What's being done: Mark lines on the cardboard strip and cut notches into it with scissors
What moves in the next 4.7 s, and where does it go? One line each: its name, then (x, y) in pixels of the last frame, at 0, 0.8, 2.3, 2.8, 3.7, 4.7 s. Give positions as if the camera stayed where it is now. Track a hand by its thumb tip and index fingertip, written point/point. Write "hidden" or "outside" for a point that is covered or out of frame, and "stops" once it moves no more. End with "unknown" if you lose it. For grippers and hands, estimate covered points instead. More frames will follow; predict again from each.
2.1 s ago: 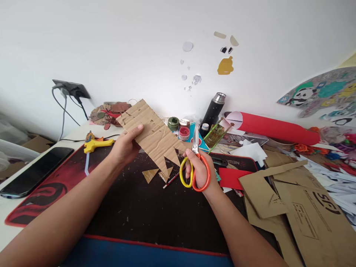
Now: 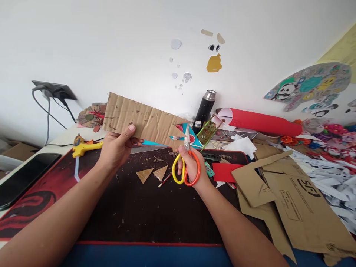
notched cardboard strip: (145, 122) (149, 128) (151, 129) (147, 128) (151, 130) (157, 124)
left hand: (138, 127)/(132, 125) (140, 127)/(135, 125) (139, 130)/(137, 129) (138, 128)/(136, 127) (140, 130)/(137, 129) (147, 132)/(143, 134)
right hand: (178, 143)/(177, 151) (176, 147)/(176, 155) (180, 145)/(178, 151) (182, 143)/(176, 150) (181, 145)/(179, 151) (185, 140)/(179, 147)

